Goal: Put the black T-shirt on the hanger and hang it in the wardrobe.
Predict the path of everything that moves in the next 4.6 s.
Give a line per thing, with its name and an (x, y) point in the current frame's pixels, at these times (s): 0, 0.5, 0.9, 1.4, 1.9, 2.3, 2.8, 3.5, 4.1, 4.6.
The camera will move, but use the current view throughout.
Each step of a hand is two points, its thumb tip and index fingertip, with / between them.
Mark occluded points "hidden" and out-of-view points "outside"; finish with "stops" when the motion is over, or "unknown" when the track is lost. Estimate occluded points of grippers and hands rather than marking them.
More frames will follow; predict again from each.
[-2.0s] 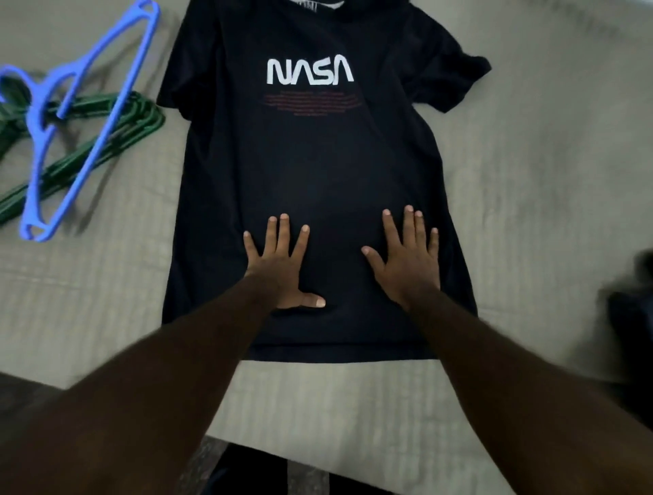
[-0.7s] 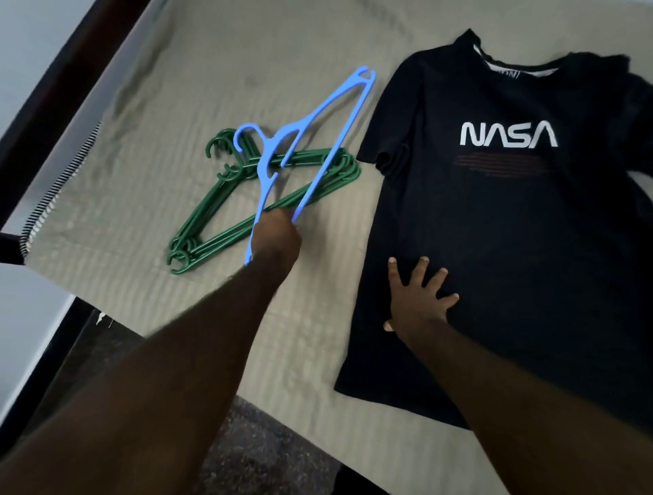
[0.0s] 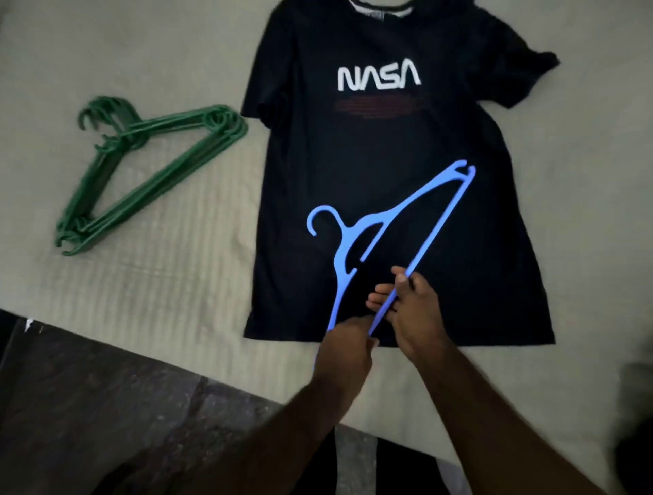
black NASA T-shirt: (390, 163) (390, 163) (391, 163) (383, 162) (386, 163) (385, 162) (394, 162) (387, 169) (381, 168) (376, 162)
blue plastic hanger: (380, 250) (465, 291) (486, 344) (467, 401) (450, 373) (440, 375) (438, 364) (405, 318) (377, 310) (376, 299)
left hand: (376, 335)/(381, 326) (380, 345)/(376, 324) (385, 334)/(380, 332) (370, 265)/(369, 267) (375, 304)/(362, 284) (357, 316)/(343, 292) (299, 293)/(292, 288) (296, 296)/(280, 323) (290, 305)/(265, 324) (293, 322)/(279, 306)
right hand: (404, 277)/(394, 271) (498, 271)/(490, 296) (507, 312)/(509, 339) (473, 354)/(492, 377) (470, 333)/(465, 351) (456, 336)/(453, 354) (470, 337)/(462, 351) (438, 318)/(432, 321) (425, 301)/(416, 294) (449, 296)/(457, 275)

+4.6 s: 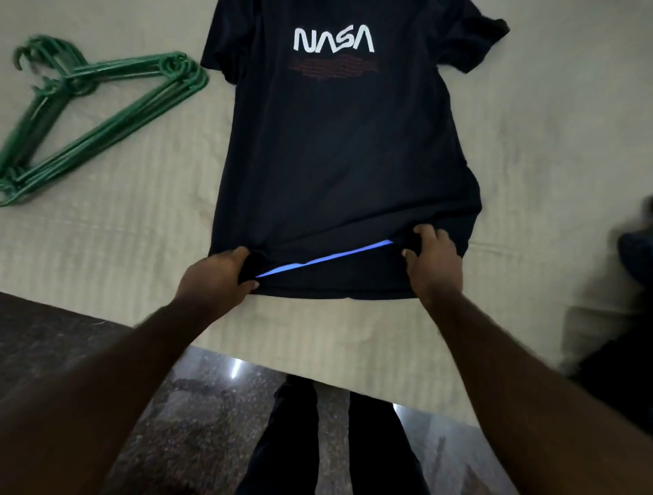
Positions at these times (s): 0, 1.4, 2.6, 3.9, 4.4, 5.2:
black NASA T-shirt: (342, 122) (347, 122) (347, 126) (346, 150) (347, 147) (367, 171)
left hand: (257, 276)/(242, 260) (256, 270)/(255, 251) (194, 279)/(219, 278) (286, 241)/(251, 191) (247, 250)/(226, 249) (316, 265)/(306, 234)
right hand: (412, 249)/(419, 230) (316, 270)/(318, 235) (523, 248)/(514, 245) (415, 244)/(442, 188) (470, 239)/(482, 249) (455, 244)/(459, 238)

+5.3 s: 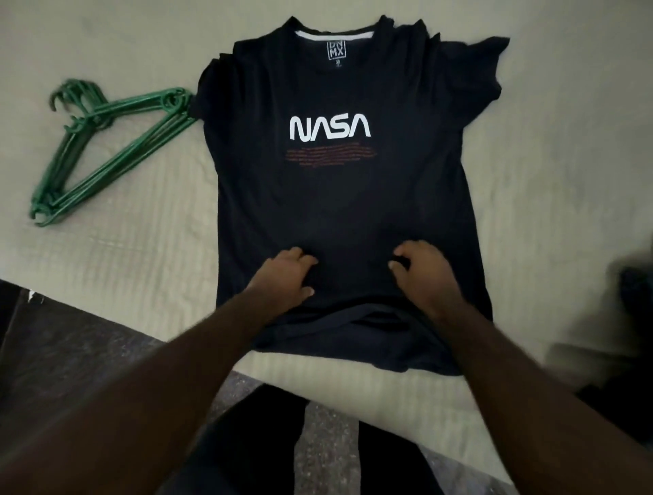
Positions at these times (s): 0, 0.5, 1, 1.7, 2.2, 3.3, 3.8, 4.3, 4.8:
black NASA T-shirt: (340, 199) (338, 195) (330, 191) (333, 214) (332, 217) (331, 225) (335, 223) (340, 228) (338, 221)
blue plastic hanger: hidden hidden hidden (332, 163) (330, 167) (343, 169) (355, 162) stops
left hand: (314, 283)/(314, 253) (315, 253)/(304, 215) (284, 179)/(280, 178) (297, 194)/(293, 187) (283, 179)/(282, 172) (231, 223)/(225, 240) (228, 244)/(224, 252) (214, 162)/(213, 153) (238, 246)/(231, 248)
right hand: (393, 258)/(397, 250) (385, 240)/(399, 211) (367, 163)/(370, 153) (359, 183)/(364, 183) (346, 168)/(356, 175) (334, 122)/(336, 114) (359, 112)/(365, 105) (366, 130)/(365, 113) (362, 116)/(365, 112)

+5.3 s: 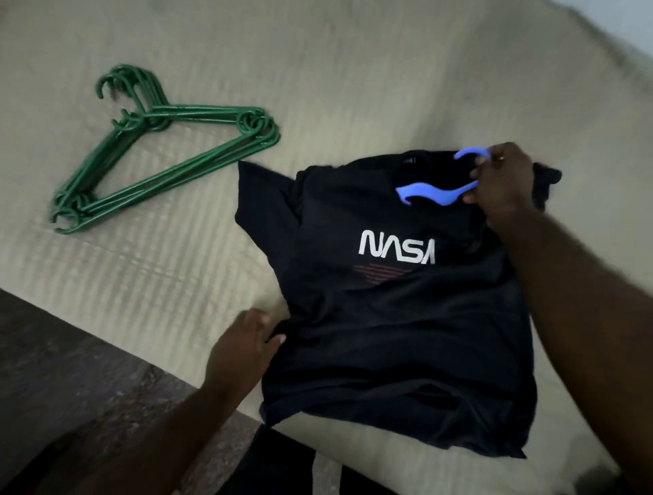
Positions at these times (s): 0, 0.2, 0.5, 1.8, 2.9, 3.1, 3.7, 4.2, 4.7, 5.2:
black NASA T-shirt: (400, 301) (403, 309) (448, 419) outside hidden hidden hidden hidden hidden hidden
blue plastic hanger: (444, 207) (427, 234) (501, 325) hidden hidden hidden hidden hidden hidden hidden
left hand: (286, 328)/(270, 316) (326, 267)/(315, 236) (433, 363)/(430, 268) unknown
right hand: (484, 161)/(483, 157) (479, 200)/(477, 192) (595, 332)/(618, 341) outside unknown

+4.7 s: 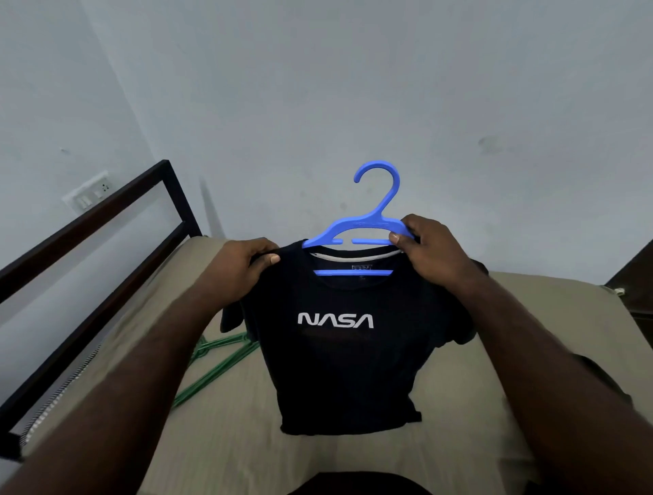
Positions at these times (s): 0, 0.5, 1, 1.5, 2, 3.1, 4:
black NASA T-shirt: (345, 347) (351, 345) (348, 359) (358, 355) (351, 341) (343, 359) (343, 358)
blue plastic hanger: (362, 243) (380, 243) (411, 278) (423, 275) (415, 251) (390, 268) (345, 274)
left hand: (273, 253)/(278, 252) (306, 242)/(300, 250) (332, 270)/(329, 268) (252, 295)/(255, 293) (227, 289)/(226, 297) (308, 273)/(303, 248) (271, 287)/(278, 290)
right hand: (394, 233)/(401, 242) (408, 234)/(412, 236) (333, 276)/(341, 268) (357, 262)/(360, 264) (354, 251)/(358, 254) (330, 274)/(331, 273) (418, 271)/(405, 271)

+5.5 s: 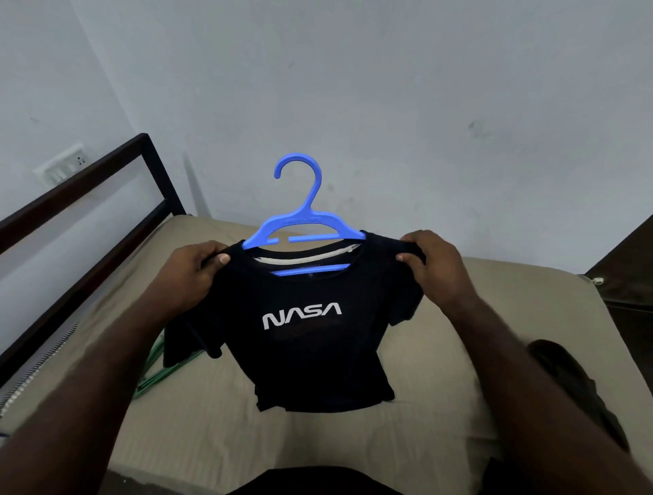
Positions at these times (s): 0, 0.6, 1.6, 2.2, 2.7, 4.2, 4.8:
black NASA T-shirt: (311, 337) (310, 330) (272, 74) (267, 55) (282, 175) (250, 227) (329, 381)
blue plastic hanger: (307, 241) (301, 230) outside outside outside (239, 104) (323, 454)
left hand: (225, 256)/(235, 258) (222, 247)/(231, 253) outside outside outside (171, 126)/(168, 123) (272, 488)/(271, 479)
right hand: (401, 256)/(397, 245) (387, 229)/(386, 237) outside outside (410, 54)/(421, 59) (319, 117)/(318, 121) (381, 441)/(378, 439)

